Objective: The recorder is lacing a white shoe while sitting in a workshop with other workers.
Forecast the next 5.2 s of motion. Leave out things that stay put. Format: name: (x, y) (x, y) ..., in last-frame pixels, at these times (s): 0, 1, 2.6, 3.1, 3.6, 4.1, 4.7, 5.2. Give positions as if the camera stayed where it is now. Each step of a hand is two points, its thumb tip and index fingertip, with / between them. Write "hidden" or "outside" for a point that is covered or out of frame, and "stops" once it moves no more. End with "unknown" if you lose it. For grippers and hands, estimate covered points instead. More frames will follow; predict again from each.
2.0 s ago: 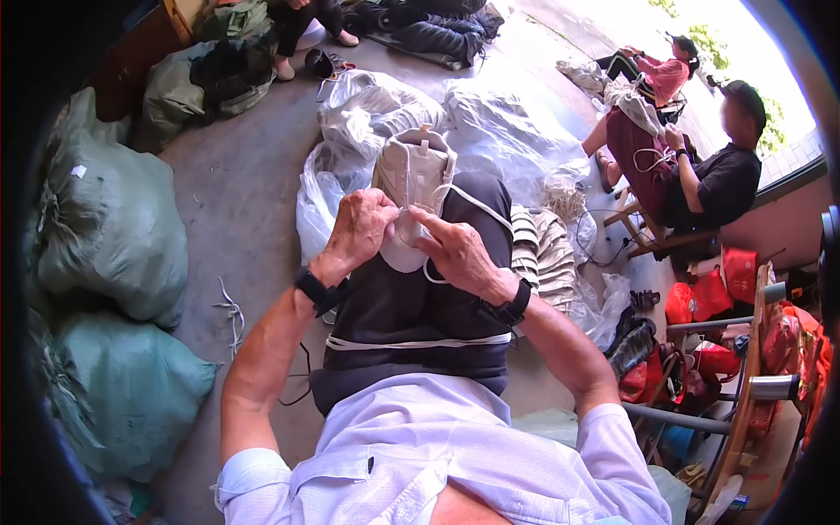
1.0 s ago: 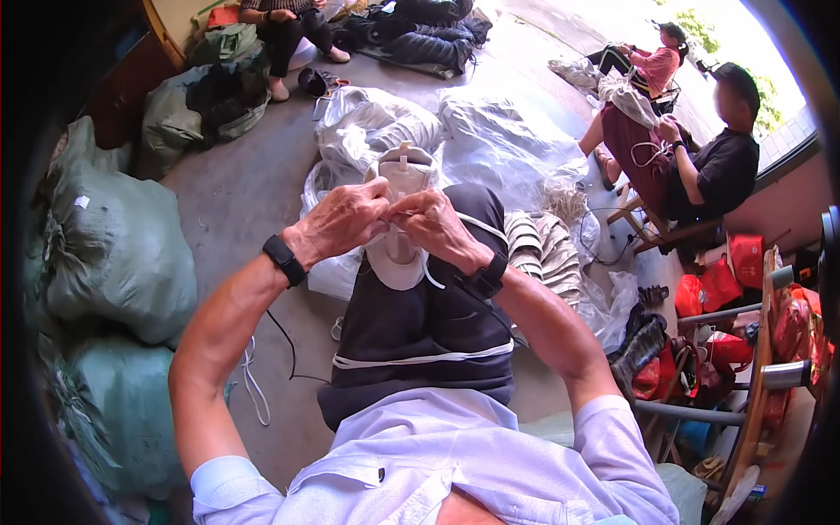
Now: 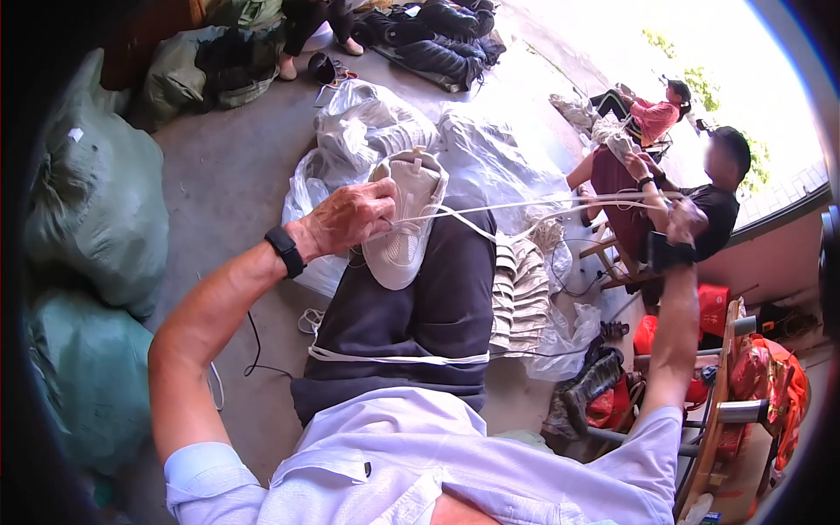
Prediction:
white sneaker: (403, 219) (397, 217) (384, 219) (384, 219) (389, 217) stops
white shoelace: (492, 210) (557, 222) (410, 227) (363, 218) (364, 220) (369, 218) (398, 219) (394, 224)
left hand: (383, 227)/(379, 222) (421, 196)/(422, 191) (175, 175)/(180, 173) (81, 261)/(88, 252) (61, 287)/(63, 278) (94, 249)/(98, 240) (372, 214)/(377, 223) (359, 217)/(356, 228)
right hand: (665, 204)/(664, 200) (767, 242)/(760, 243) (686, 252)/(684, 251) (448, 209)/(449, 209) (420, 230)/(426, 233) (428, 219)/(433, 221) (425, 223)/(433, 230) (417, 225)/(424, 229)

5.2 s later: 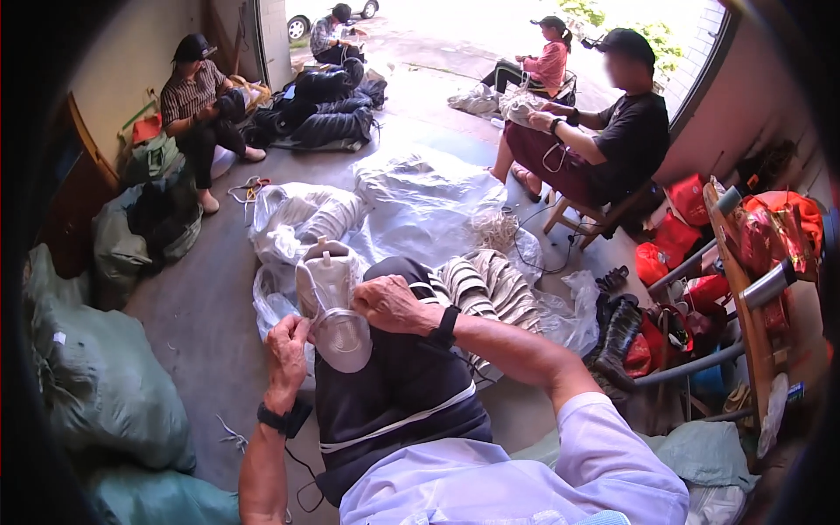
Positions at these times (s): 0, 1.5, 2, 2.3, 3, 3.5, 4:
white shoelace: (337, 312) (341, 306) (348, 313) (337, 311) (339, 311) (328, 319) (389, 284)
left hand: (305, 320)/(309, 330) (319, 308)/(313, 296) (324, 316)/(326, 314) (326, 310)/(320, 308) (319, 275)/(318, 278) (313, 270)/(309, 272) (317, 268)/(316, 269)
right hand: (357, 304)/(366, 303) (371, 298)/(369, 291) (348, 306)/(351, 296) (347, 300)/(348, 298) (326, 247)/(326, 244) (347, 306)/(340, 300) (588, 169)/(588, 171)

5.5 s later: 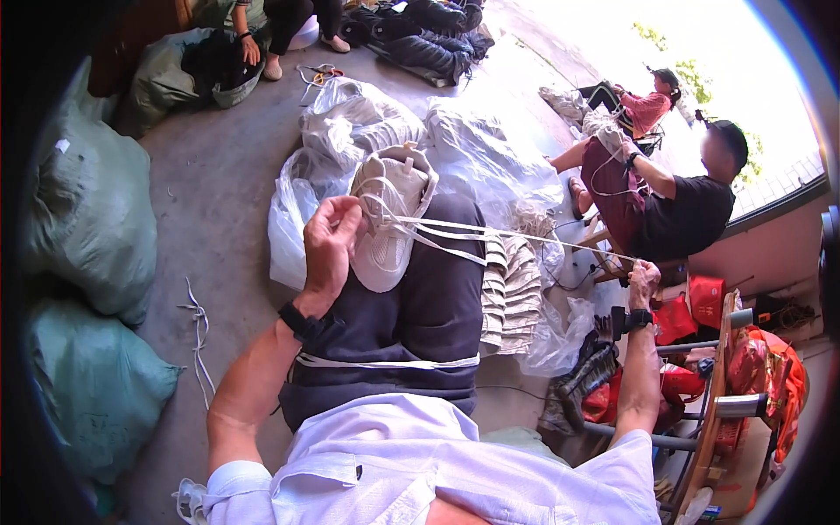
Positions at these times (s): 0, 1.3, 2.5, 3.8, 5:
white shoelace: (427, 224) (431, 226) (403, 222) (378, 211) (409, 222)
left hand: (356, 206)/(360, 203) (381, 226)/(359, 218) (388, 197)/(388, 191) (195, 149)/(191, 143) (297, 204)/(294, 209)
right hand: (638, 261)/(636, 263) (670, 272)/(667, 277) (430, 227)/(438, 226) (510, 230)/(510, 233) (655, 270)/(651, 277)

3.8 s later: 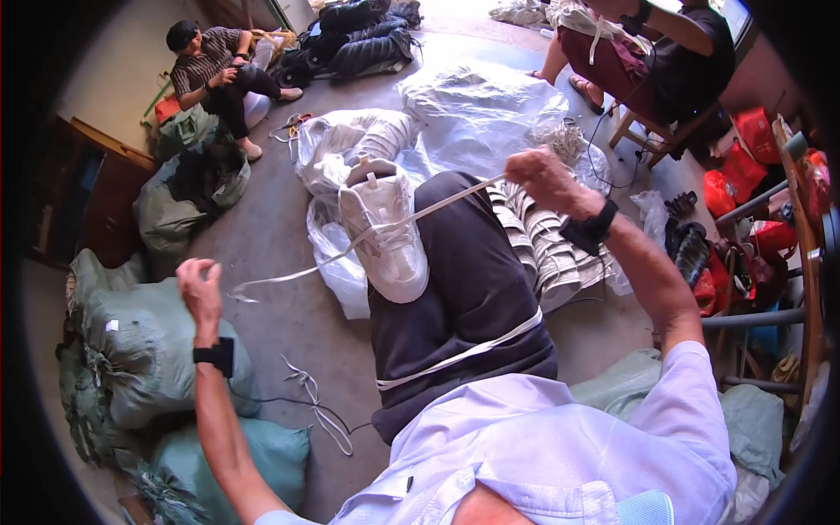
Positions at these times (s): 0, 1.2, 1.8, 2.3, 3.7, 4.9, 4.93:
white shoelace: (383, 228) (417, 220) (410, 220) (362, 238) (387, 235) (393, 238) (394, 238)
left hand: (216, 268)/(210, 266) (319, 259)/(321, 263) (283, 248)/(288, 241) (166, 349)/(164, 344) (301, 253)/(306, 248) (364, 232)/(366, 220) (364, 235)/(366, 225)
right hand: (512, 175)/(515, 177) (688, 131)/(688, 141) (719, 115)/(715, 114) (488, 147)/(491, 154) (414, 218)/(416, 214) (414, 221)/(407, 211) (416, 223)/(409, 213)

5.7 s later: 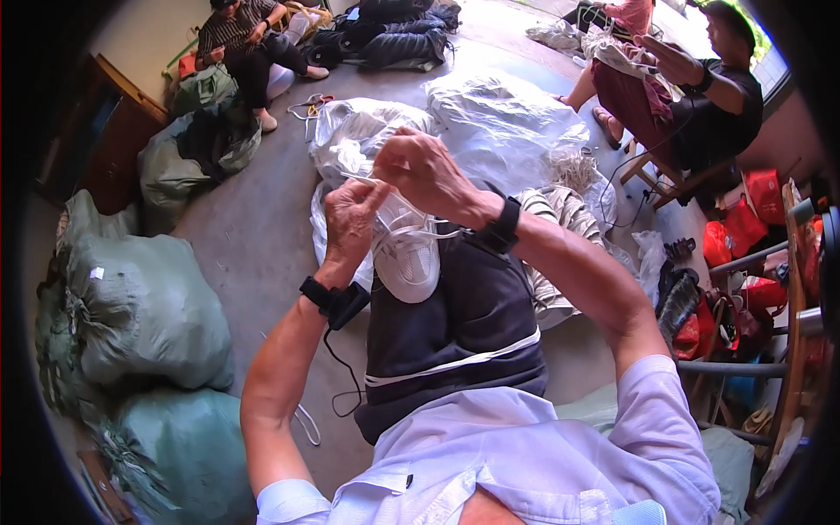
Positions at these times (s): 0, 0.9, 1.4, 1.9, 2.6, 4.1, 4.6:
white shoelace: (402, 232) (439, 214) (444, 213) (439, 217) (438, 217) (381, 222) (379, 223)
left hand: (389, 187)/(389, 190) (387, 180)/(389, 192) (381, 232)/(358, 214) (358, 226)/(371, 230) (387, 193)/(389, 175) (125, 265)/(122, 266) (125, 273)/(123, 273)
right hand: (381, 179)/(382, 175) (607, 130)/(609, 133) (643, 152)/(644, 156) (630, 160)/(632, 164) (502, 206)/(504, 204) (426, 233)/(417, 219) (430, 235)/(427, 231)

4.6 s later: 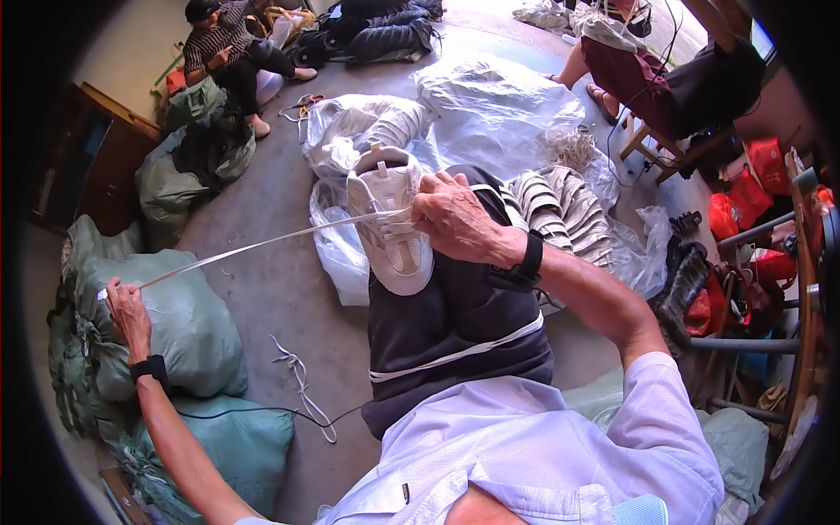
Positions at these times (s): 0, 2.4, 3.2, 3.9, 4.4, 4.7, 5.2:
white sneaker: (391, 220) (363, 210) (396, 214) (388, 221) stops
white shoelace: (374, 218) (292, 194) (395, 218) (377, 219) (384, 204) (379, 213) (376, 221)
right hand: (425, 226)/(422, 221) (410, 199)/(384, 168) (440, 233)/(409, 216) (389, 220)/(389, 210) (393, 200)/(404, 202) (370, 210)/(373, 207) (393, 215)/(390, 206)

